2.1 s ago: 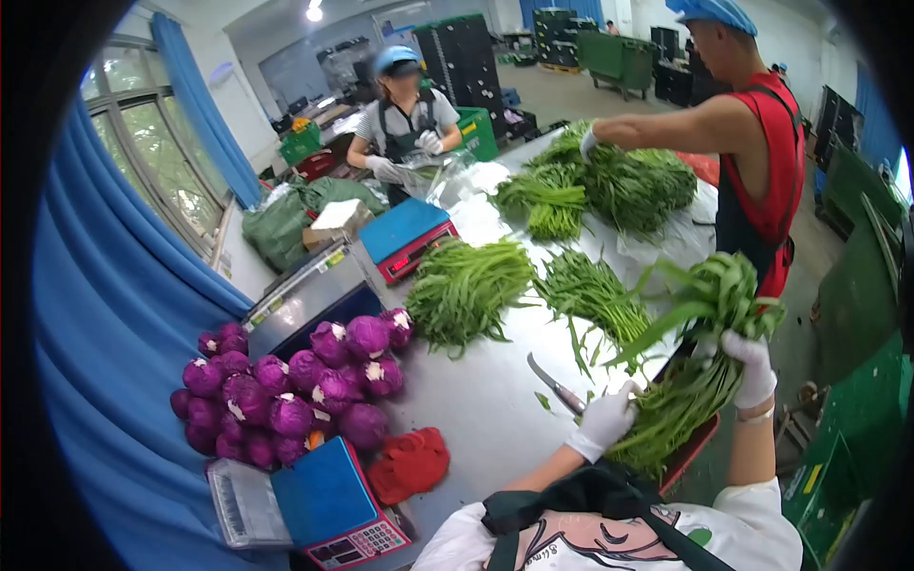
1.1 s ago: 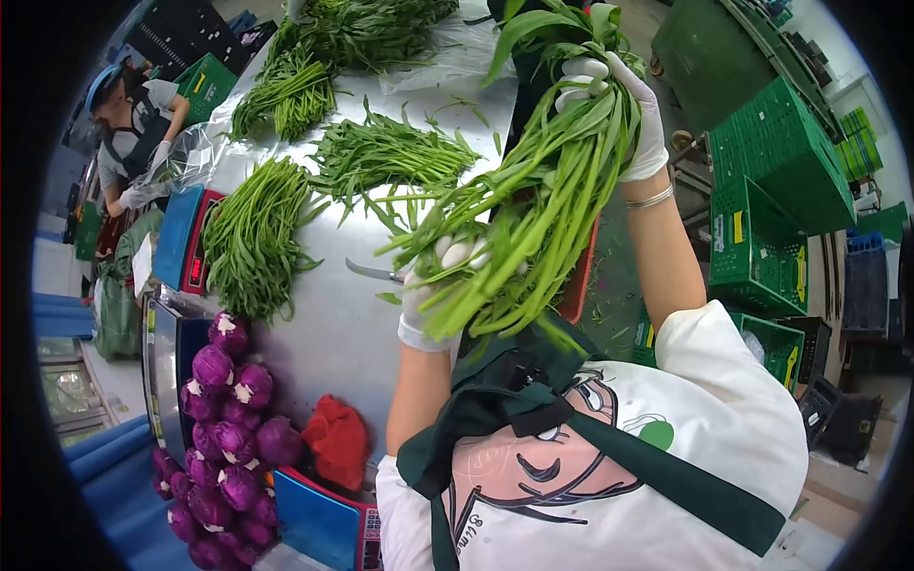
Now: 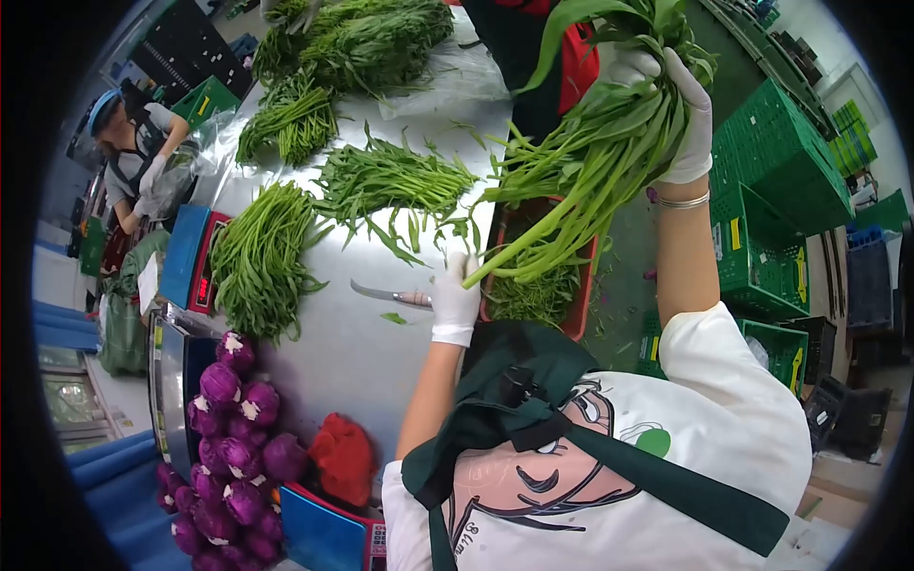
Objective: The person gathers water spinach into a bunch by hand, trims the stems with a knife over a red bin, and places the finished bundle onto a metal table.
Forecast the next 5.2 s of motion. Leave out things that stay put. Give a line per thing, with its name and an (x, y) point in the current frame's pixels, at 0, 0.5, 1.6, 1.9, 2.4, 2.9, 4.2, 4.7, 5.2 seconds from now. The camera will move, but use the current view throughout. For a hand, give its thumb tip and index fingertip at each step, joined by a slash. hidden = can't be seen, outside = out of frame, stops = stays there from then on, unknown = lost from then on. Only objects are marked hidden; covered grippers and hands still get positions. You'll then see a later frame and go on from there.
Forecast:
bunch of water spinach: (607, 150) (577, 188) (628, 193) (622, 205) (608, 201) (592, 195) (604, 181) (593, 184) (577, 195)
left hand: (474, 260)/(472, 263) (464, 235)/(503, 201) (476, 225)/(482, 198) (524, 266)/(534, 246) (474, 243)/(474, 248) (487, 238)/(527, 209) (408, 270)/(420, 246) (506, 239)/(505, 239) (516, 241)/(515, 244)
right hand: (671, 53)/(656, 70) (632, 71)/(621, 93) (686, 91)/(680, 120) (659, 93)/(657, 122) (663, 92)/(656, 109) (653, 70)/(638, 74) (658, 88)/(650, 100) (628, 109)/(609, 117) (617, 139)/(584, 152)

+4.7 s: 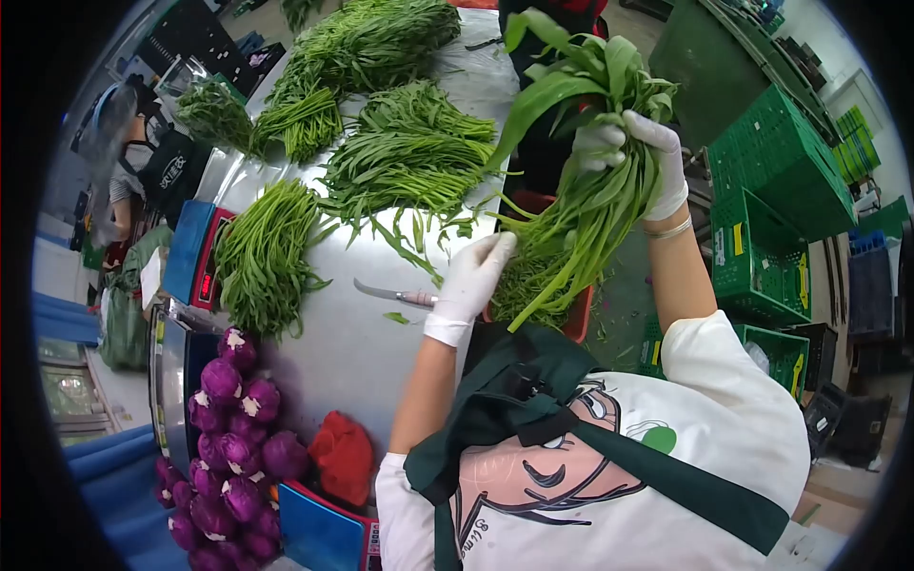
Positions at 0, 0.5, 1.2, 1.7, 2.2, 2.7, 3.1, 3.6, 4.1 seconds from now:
bunch of water spinach: (597, 186) (581, 197) (585, 204) (596, 214) (592, 212) (593, 160) (566, 166) (578, 168) (580, 169)
left hand: (511, 239)/(509, 240) (520, 242)/(519, 245) (517, 261)/(518, 247) (537, 296)/(550, 282) (525, 284)/(532, 285) (502, 288)/(504, 278) (525, 269)/(548, 235) (488, 263)/(495, 257) (517, 265)/(531, 261)
right hand: (633, 112)/(614, 120) (622, 141)/(589, 154) (633, 112)/(626, 131) (647, 122)/(639, 140) (638, 117)/(630, 132) (646, 85)/(635, 91) (623, 78)/(609, 82) (640, 85)/(628, 92) (635, 88)/(624, 98)

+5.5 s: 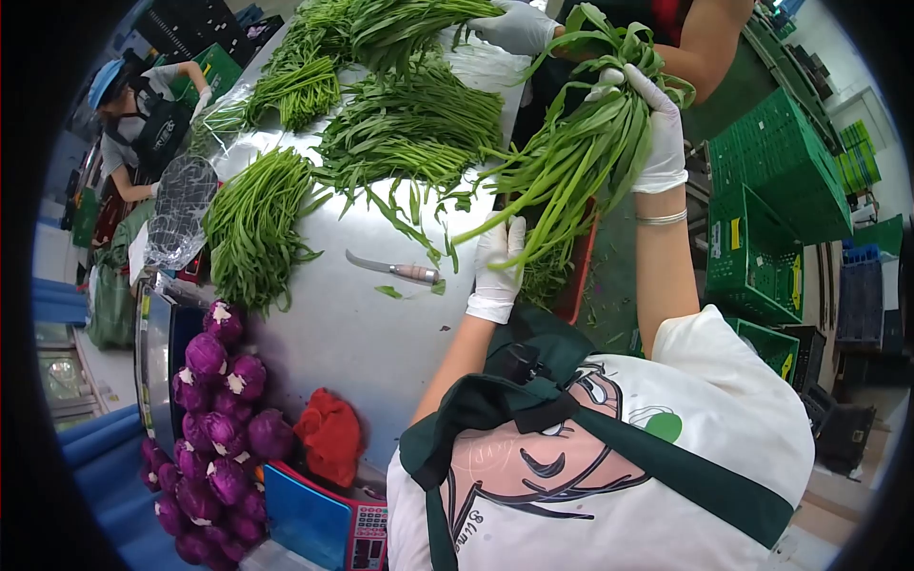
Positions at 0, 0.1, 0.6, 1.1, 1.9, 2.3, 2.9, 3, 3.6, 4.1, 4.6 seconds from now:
bunch of water spinach: (586, 143) (591, 138) (591, 123) (584, 135) (599, 136) (569, 125) (559, 130) (560, 128) (578, 126) (612, 99) (567, 134)
left hand: (519, 225)/(513, 221) (514, 231)/(507, 235) (491, 220)/(487, 195) (471, 212)/(448, 189) (458, 235)/(457, 230) (531, 236)/(530, 199) (551, 229)/(545, 205) (532, 227)/(528, 206) (523, 246)/(531, 251) (528, 281)/(516, 266) (490, 214)/(497, 208)
right hand: (635, 70)/(617, 68) (642, 64)/(623, 55) (658, 47)/(649, 52) (658, 46)/(648, 52) (664, 56)/(657, 64) (639, 46)/(627, 51) (624, 62)/(609, 58) (628, 61)/(613, 54) (642, 62)/(627, 52) (684, 56)/(662, 46) (639, 71)/(616, 63)

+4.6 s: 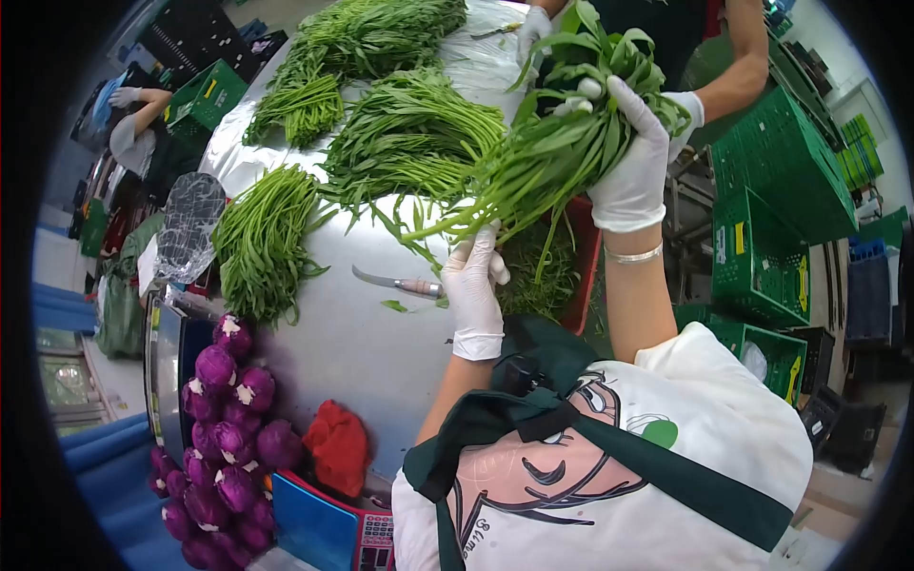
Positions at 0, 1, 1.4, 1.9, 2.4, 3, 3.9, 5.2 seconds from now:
bunch of water spinach: (557, 150) (568, 181) (581, 195) (579, 192) (580, 193) (587, 195) (567, 197) (597, 202)
left hand: (487, 230)/(494, 224) (437, 223)/(437, 198) (469, 239)/(477, 221) (485, 242)/(482, 238) (483, 244)/(477, 242) (449, 254)/(443, 246) (495, 265)/(446, 256) (416, 217)/(421, 187)
right hand: (624, 84)/(601, 76) (635, 72)/(621, 76) (643, 75)/(635, 84) (650, 83)/(629, 85) (652, 87)/(634, 86) (669, 88)/(661, 100) (649, 94)/(638, 99) (654, 82)/(648, 91)

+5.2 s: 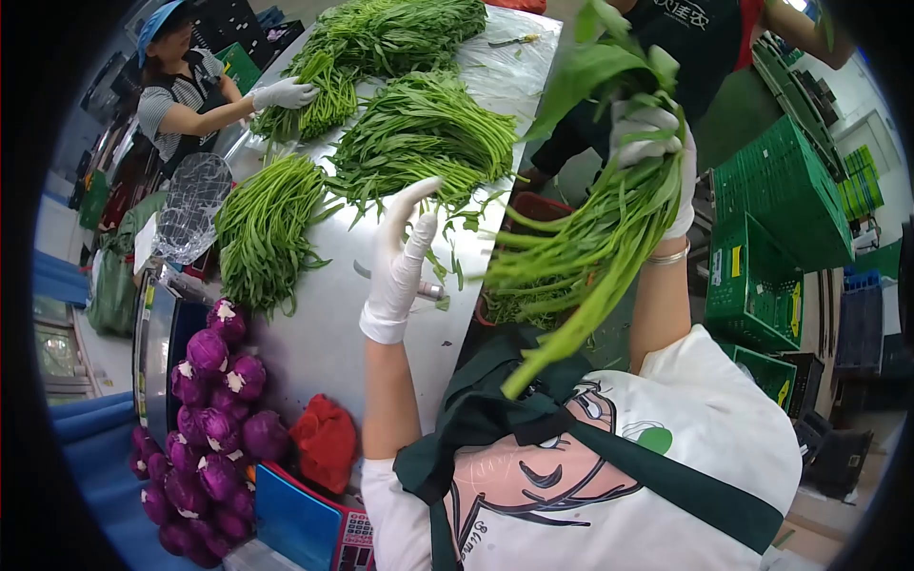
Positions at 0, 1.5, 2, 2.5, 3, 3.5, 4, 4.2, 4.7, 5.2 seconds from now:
bunch of water spinach: (611, 214) (537, 214) (604, 225) (548, 208) (564, 209) (573, 240) (602, 257) (613, 258) (616, 269) (562, 255)
left hand: (436, 214)/(440, 186) (567, 245)/(569, 233) (635, 251)/(639, 252) (603, 259)/(602, 268) (606, 275)/(606, 275) (606, 292)/(606, 287) (634, 310)/(633, 302) (639, 324)/(638, 315) (631, 321)/(634, 315) (610, 328)/(609, 314)
right hand: (673, 105)/(668, 114) (659, 292)/(630, 244) (650, 289)/(652, 272) (629, 327)/(627, 324) (601, 271)/(596, 254) (620, 267)/(621, 255) (640, 279)/(638, 277) (638, 287)/(637, 280) (640, 311)/(640, 308) (654, 308)/(660, 282)

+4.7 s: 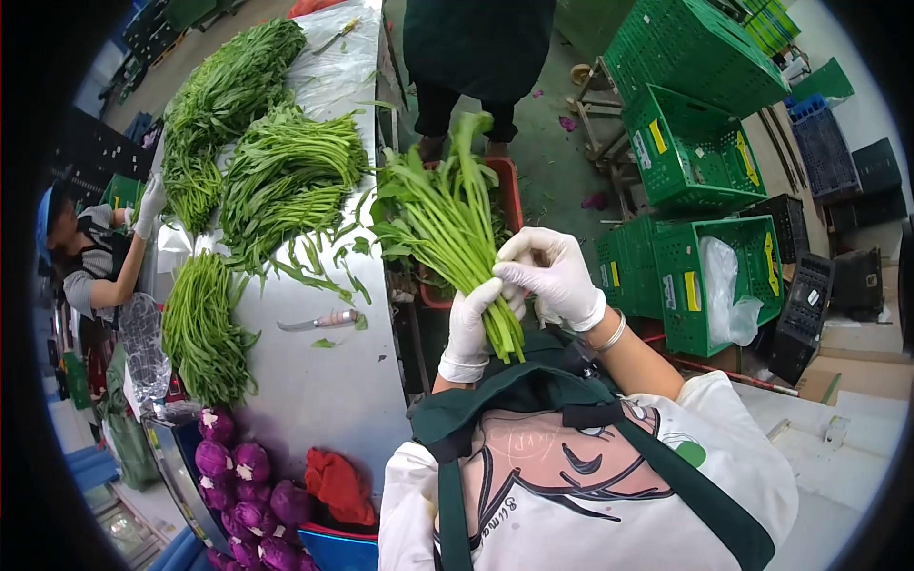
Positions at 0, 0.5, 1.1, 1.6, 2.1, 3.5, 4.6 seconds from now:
bunch of water spinach: (454, 236) (412, 240) (505, 241) (508, 221) (510, 222) (523, 171) (394, 224)
left hand: (496, 283)/(506, 270) (501, 287)/(493, 273) (499, 315)/(491, 276) (332, 286)/(381, 216) (323, 294)/(361, 219) (473, 269)/(497, 277) (444, 303)/(445, 292)
right hand: (502, 267)/(503, 263) (541, 245)/(545, 209) (519, 295)/(509, 263) (535, 281)/(515, 254) (546, 278)/(524, 249) (519, 205)/(518, 222) (443, 265)/(427, 259)

